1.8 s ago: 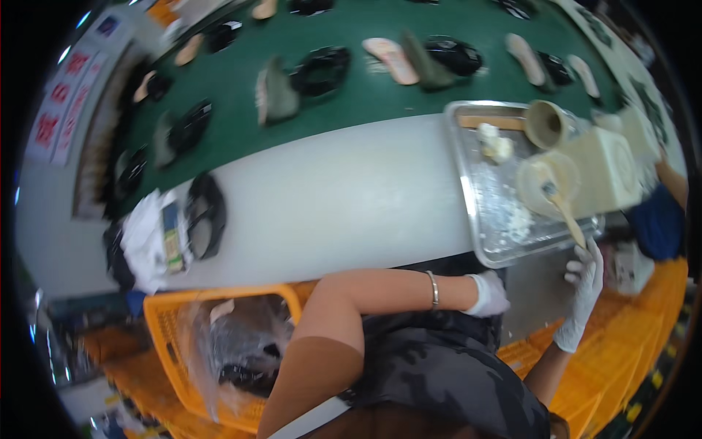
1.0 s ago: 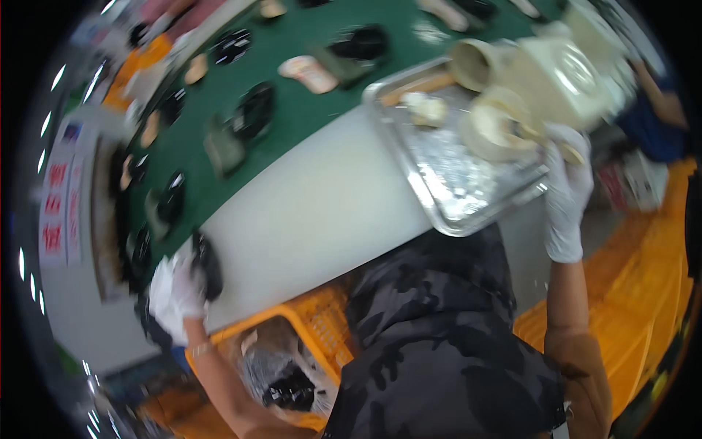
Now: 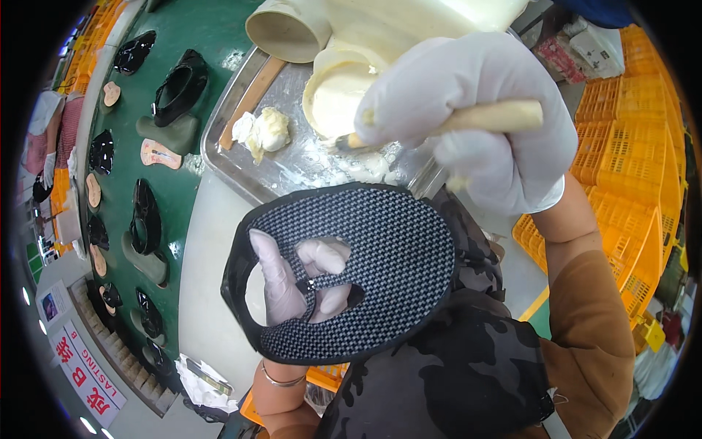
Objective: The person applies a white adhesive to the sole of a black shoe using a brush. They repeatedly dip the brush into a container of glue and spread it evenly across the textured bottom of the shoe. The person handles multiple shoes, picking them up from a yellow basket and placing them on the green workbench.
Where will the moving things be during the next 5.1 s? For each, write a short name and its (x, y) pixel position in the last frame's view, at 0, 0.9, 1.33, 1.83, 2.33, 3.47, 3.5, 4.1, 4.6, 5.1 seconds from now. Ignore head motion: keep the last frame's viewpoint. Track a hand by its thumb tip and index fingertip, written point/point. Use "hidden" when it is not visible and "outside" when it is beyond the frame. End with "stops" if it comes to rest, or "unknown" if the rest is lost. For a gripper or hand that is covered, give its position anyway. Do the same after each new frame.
wooden glue brush: (439, 123) (510, 175) (451, 129) (427, 83) (435, 59) (429, 17) (436, 24) (450, 36) (515, 48) (415, 115)
black shoe upper with patterned lining: (340, 274) (334, 282) (333, 279) (330, 276) (315, 258) (308, 228) (305, 228) (267, 184) (243, 160) (178, 114)
left hand: (250, 235)/(334, 262) (245, 240)/(317, 232) (223, 248)/(322, 260) (209, 255)/(319, 261) (203, 305)/(293, 264) (270, 321)/(281, 238) (270, 325)/(275, 238) (241, 274)/(247, 212) (206, 222)/(188, 189) (154, 208)/(136, 136)
right hand: (429, 147)/(402, 107) (428, 223)/(439, 152) (361, 208)/(375, 130) (358, 149)/(380, 88) (473, 30)/(436, 14) outside outside outside (524, 38)/outside (415, 132)/(361, 129)

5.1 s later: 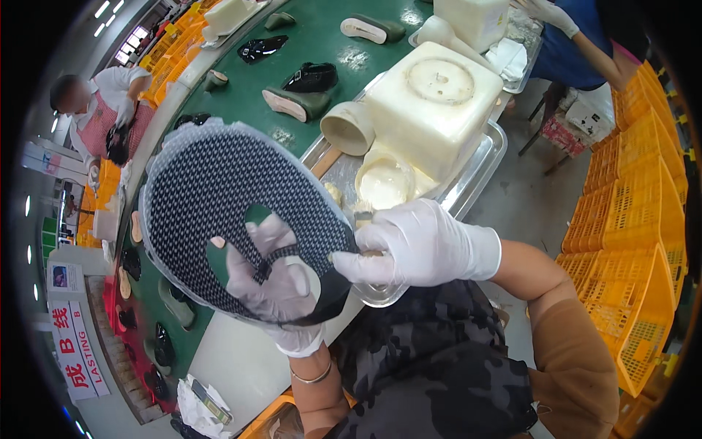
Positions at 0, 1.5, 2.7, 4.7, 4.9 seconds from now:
wooden glue brush: (371, 252) (413, 221) (433, 195) (392, 107) (399, 85)
black shoe upper with patterned lining: (248, 225) (339, 320) (291, 284) (265, 277) (265, 277)
left hand: (234, 275)/(224, 231) (397, 308)/(355, 318) (310, 313)/(310, 286) (327, 435)/(327, 432) outside
right hand: (372, 261)/(337, 262) (388, 245)/(399, 215) (437, 186)/(428, 169) (377, 60)/(379, 68) (384, 52)/(381, 57)

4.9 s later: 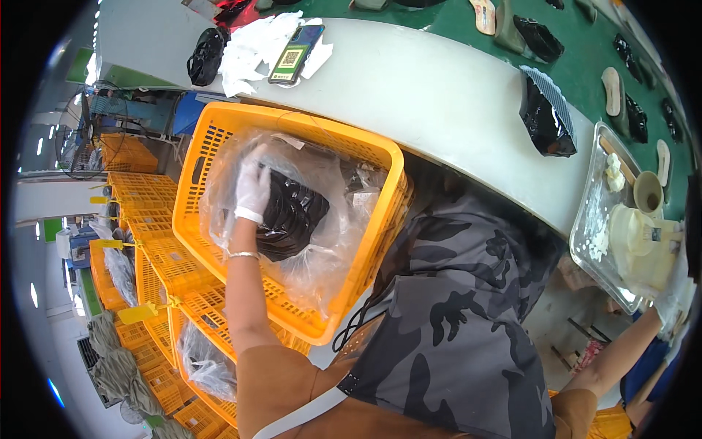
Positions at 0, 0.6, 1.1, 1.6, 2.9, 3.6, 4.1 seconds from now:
wooden glue brush: (669, 237) (664, 258) (667, 243) (667, 239) (660, 253) (662, 255) (651, 255)
stack of glossy black shoe uppers: (290, 215) (287, 222) hidden hidden (367, 82) (405, 71) (405, 71)
black shoe upper with patterned lining: hidden hidden hidden hidden hidden (353, 48) (582, 180)
left hand: (266, 170)/(264, 157) (284, 189)/(276, 179) (385, 149)/(370, 129) (249, 154)/(247, 142) (311, 119)/(302, 107) (325, 59)/(332, 19) (585, 169)/(578, 152)
right hand: (685, 231)/(681, 226) (679, 242)/(678, 236) (678, 234)/(674, 232) (678, 230)/(673, 228) (678, 251)/(675, 244) (678, 252)/(676, 243) (649, 255)/(655, 253)

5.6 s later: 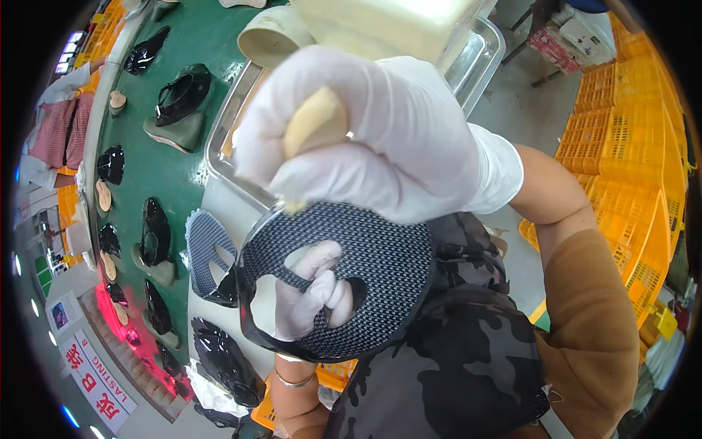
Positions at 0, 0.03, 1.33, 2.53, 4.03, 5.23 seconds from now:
wooden glue brush: (310, 130) (324, 120) (347, 154) (390, 270) (395, 124) hidden
black shoe upper with patterned lining: (335, 281) (331, 277) (265, 297) (265, 330) (245, 260) (230, 108)
left hand: (328, 283)/(337, 245) (323, 282)/(329, 246) (285, 301)/(241, 281) (273, 293)/(230, 279) (271, 260)/(236, 241) (295, 196)/(230, 190)
right hand: (278, 195)/(279, 153) (294, 177)/(293, 142) (386, 104)/(355, 88) (375, 245)/(364, 209) (436, 125)/(437, 105) (309, 171)/(297, 70)

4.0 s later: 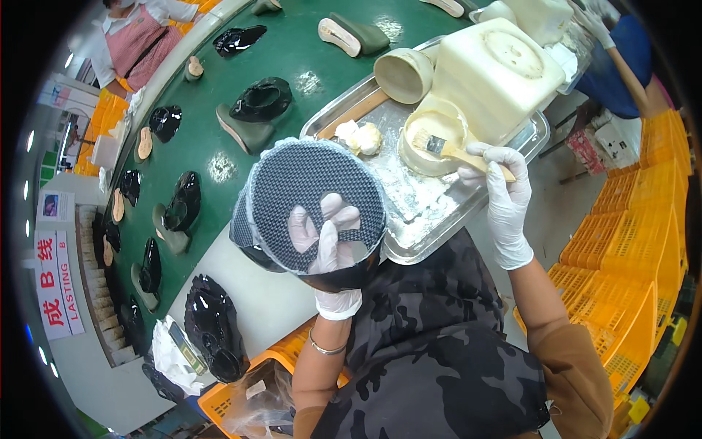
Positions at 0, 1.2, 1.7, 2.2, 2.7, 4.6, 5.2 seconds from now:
black shoe upper with patterned lining: (315, 214) (358, 97) outside outside (354, 20) (361, 29) (361, 29)
left hand: (328, 231)/(301, 205) (370, 187)/(327, 155) (360, 182)/(325, 156) (362, 191)/(331, 162) (366, 192)/(339, 161) (210, 336)/(197, 325) (226, 360)/(212, 346)
right hand: (489, 165)/(493, 151) (421, 149)/(428, 90) outside outside (377, 18)/(361, 19) (479, 173)/(483, 153) (472, 169)/(471, 152)

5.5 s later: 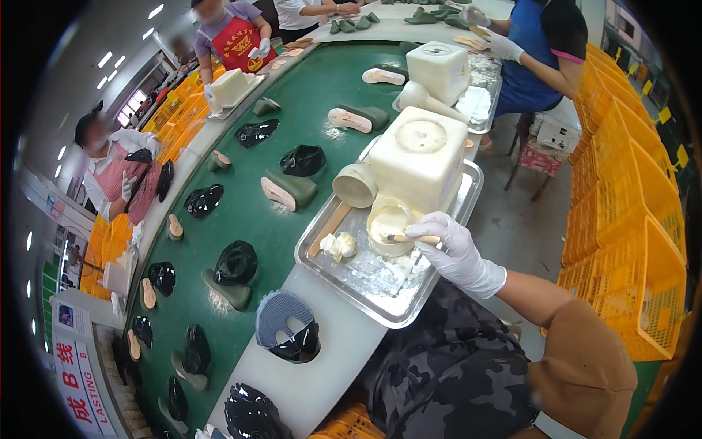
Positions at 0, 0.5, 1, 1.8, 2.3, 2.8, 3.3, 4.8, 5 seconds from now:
wooden glue brush: (411, 238) (413, 237) (395, 222) (402, 230) (395, 218) (398, 214) (413, 224) (418, 245) (419, 263)
black shoe upper with patterned lining: hidden (212, 429) (294, 376) (391, 326) (386, 327) (367, 325) (357, 316) (354, 324) (345, 324)
left hand: outside outside (289, 392)/(286, 371) (378, 316)/(397, 300) (373, 321)/(383, 308) (358, 333)/(357, 314) (351, 342)/(338, 313) (337, 319)/(313, 298) (327, 325)/(301, 304)
right hand: (422, 246)/(413, 235) (423, 243)/(415, 233) (401, 230)/(394, 220) (387, 243)/(372, 230) (384, 232)/(380, 220) (393, 212)/(390, 206) (418, 217)/(413, 209) (399, 252)/(403, 229) (399, 273)/(399, 247)

